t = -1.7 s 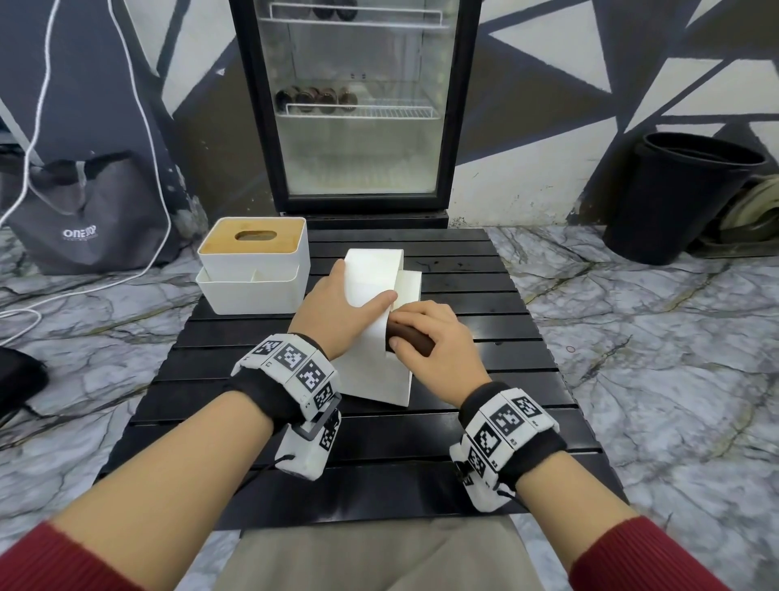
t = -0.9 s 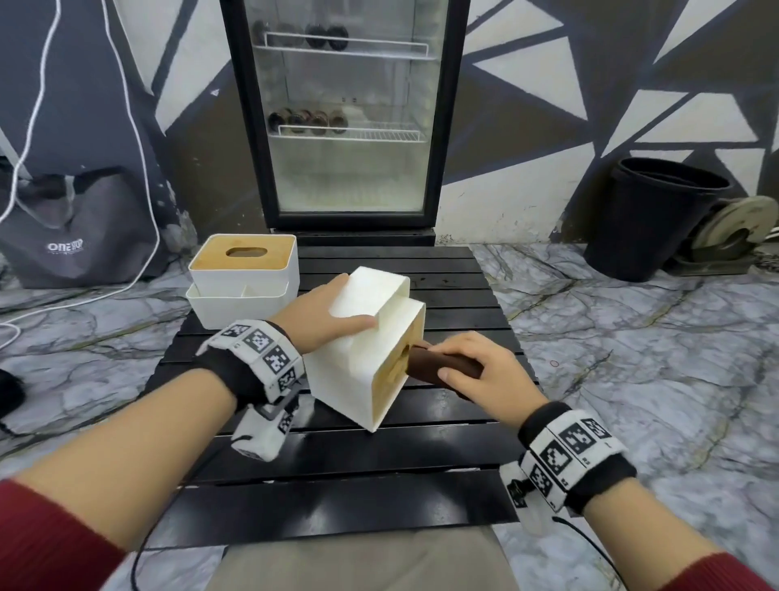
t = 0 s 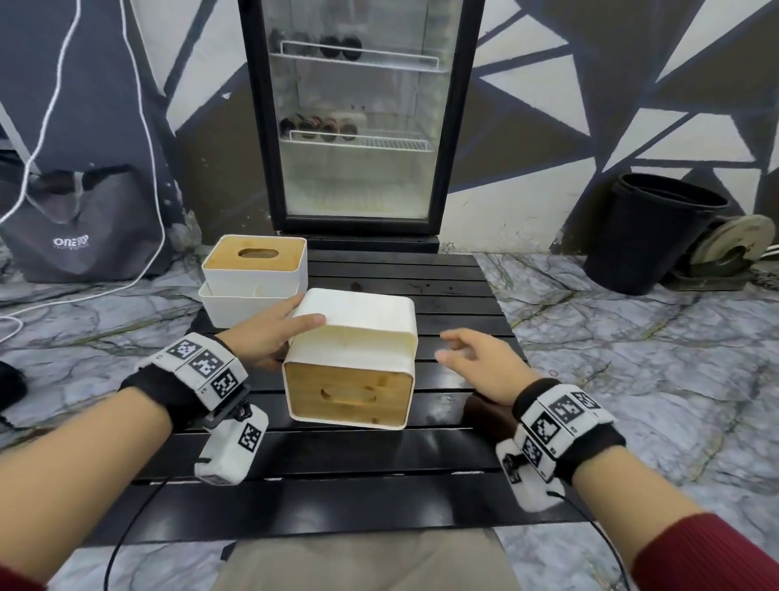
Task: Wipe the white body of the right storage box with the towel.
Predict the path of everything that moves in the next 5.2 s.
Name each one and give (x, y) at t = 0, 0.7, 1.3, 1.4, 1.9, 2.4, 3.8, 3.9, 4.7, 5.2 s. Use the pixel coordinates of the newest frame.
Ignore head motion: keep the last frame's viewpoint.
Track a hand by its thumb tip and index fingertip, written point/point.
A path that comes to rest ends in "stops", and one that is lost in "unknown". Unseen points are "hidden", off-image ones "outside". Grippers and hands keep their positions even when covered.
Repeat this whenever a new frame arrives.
white storage box with wooden lid: (352, 358) (362, 340) (386, 366) (387, 369) (393, 377) stops
brown towel: (487, 417) (487, 417) hidden hidden hidden (486, 413) (444, 348) (443, 340) (439, 318) (409, 389)
left hand: (324, 318)/(328, 300) (325, 344)/(322, 298) (344, 390)/(328, 357) (349, 395)/(330, 361) (361, 414)/(346, 351) (384, 396)/(364, 331) (371, 339)/(351, 311) (371, 339)/(351, 311) (373, 340)/(356, 310) (373, 341)/(363, 314)
right hand: (434, 353)/(438, 335) (397, 337)/(420, 289) (427, 402)/(437, 361) (431, 407)/(440, 367) (447, 389)/(457, 369) (485, 431)/(475, 398) (440, 355)/(431, 335) (440, 345)/(432, 327) (437, 320)/(433, 304) (405, 398)/(389, 372)

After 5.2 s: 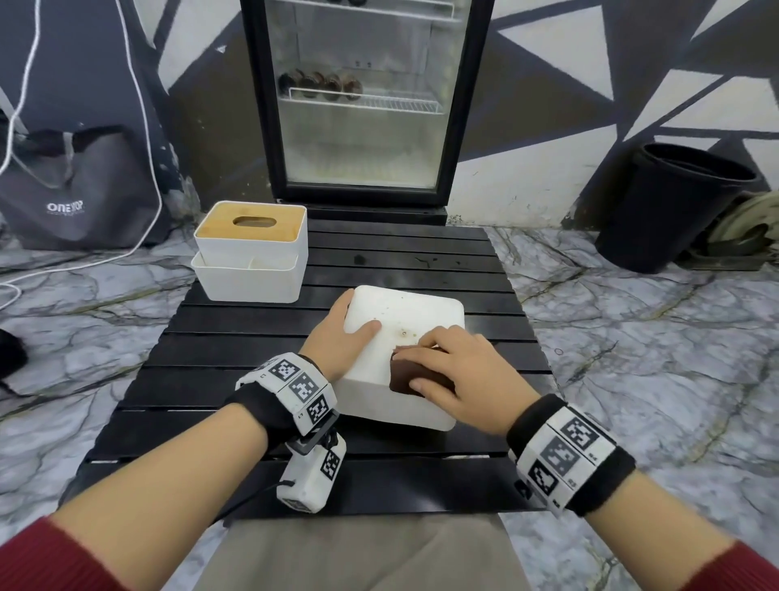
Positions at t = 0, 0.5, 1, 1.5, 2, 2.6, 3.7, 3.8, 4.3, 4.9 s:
white storage box with wooden lid: (397, 353) (402, 357) (402, 356) (408, 360) (382, 360) (386, 365) (393, 362) (397, 365) (374, 364) (375, 369)
brown towel: (415, 373) (423, 317) (425, 301) (439, 300) (437, 341) (400, 350) (423, 298) (433, 302) (433, 332) (381, 342)
left hand: (376, 318)/(366, 289) (375, 317)/(356, 285) (375, 317)/(356, 284) (409, 360)/(374, 291) (354, 324)/(322, 286) (368, 322)/(342, 285) (390, 338)/(364, 292) (399, 360)/(381, 310) (349, 330)/(317, 288) (354, 318)/(322, 283)
right hand: (410, 381)/(393, 353) (420, 322)/(408, 301) (421, 305)/(409, 283) (437, 302)/(431, 287) (431, 347)/(419, 322) (395, 357)/(382, 332) (421, 300)/(415, 284) (430, 303)/(427, 287) (427, 334)/(414, 311) (377, 347)/(363, 323)

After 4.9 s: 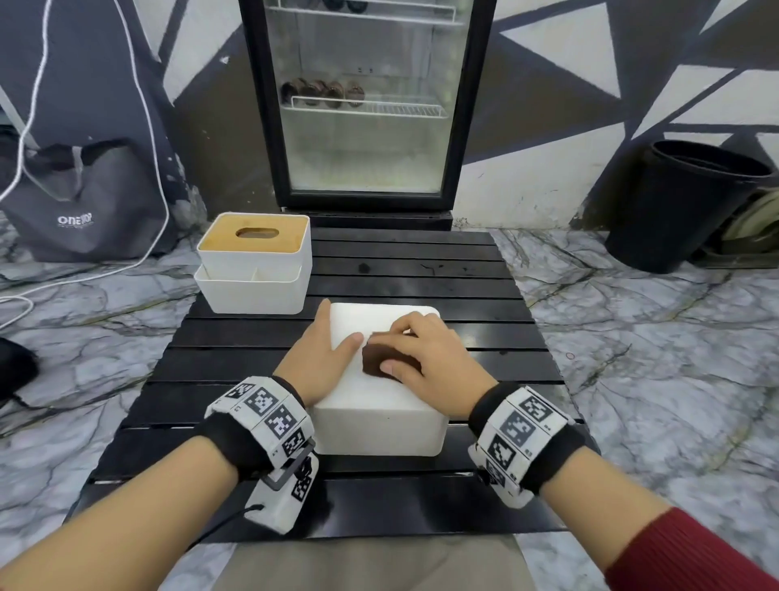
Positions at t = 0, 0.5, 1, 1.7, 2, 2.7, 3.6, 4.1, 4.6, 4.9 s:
white storage box with wooden lid: (380, 383) (384, 379) (386, 379) (383, 378) (383, 378) (381, 378) (406, 351) (404, 350) (410, 369) (423, 351)
brown towel: (386, 357) (398, 313) (422, 301) (488, 347) (513, 384) hidden (541, 390) stops
left hand: (357, 331)/(325, 295) (357, 330)/(325, 294) (357, 328)/(324, 296) (356, 329)/(323, 297) (356, 329)/(324, 297) (344, 328)/(342, 309) (368, 363)/(363, 301) (385, 312)/(359, 258) (379, 386)/(355, 298) (396, 380)/(376, 296)
right hand: (382, 362)/(367, 336) (395, 314)/(384, 294) (421, 303)/(416, 287) (485, 348)/(482, 331) (511, 391)/(508, 366) (412, 327)/(426, 317) (441, 369)/(456, 318) (434, 307)/(458, 262) (442, 384)/(456, 303) (448, 374)/(469, 304)

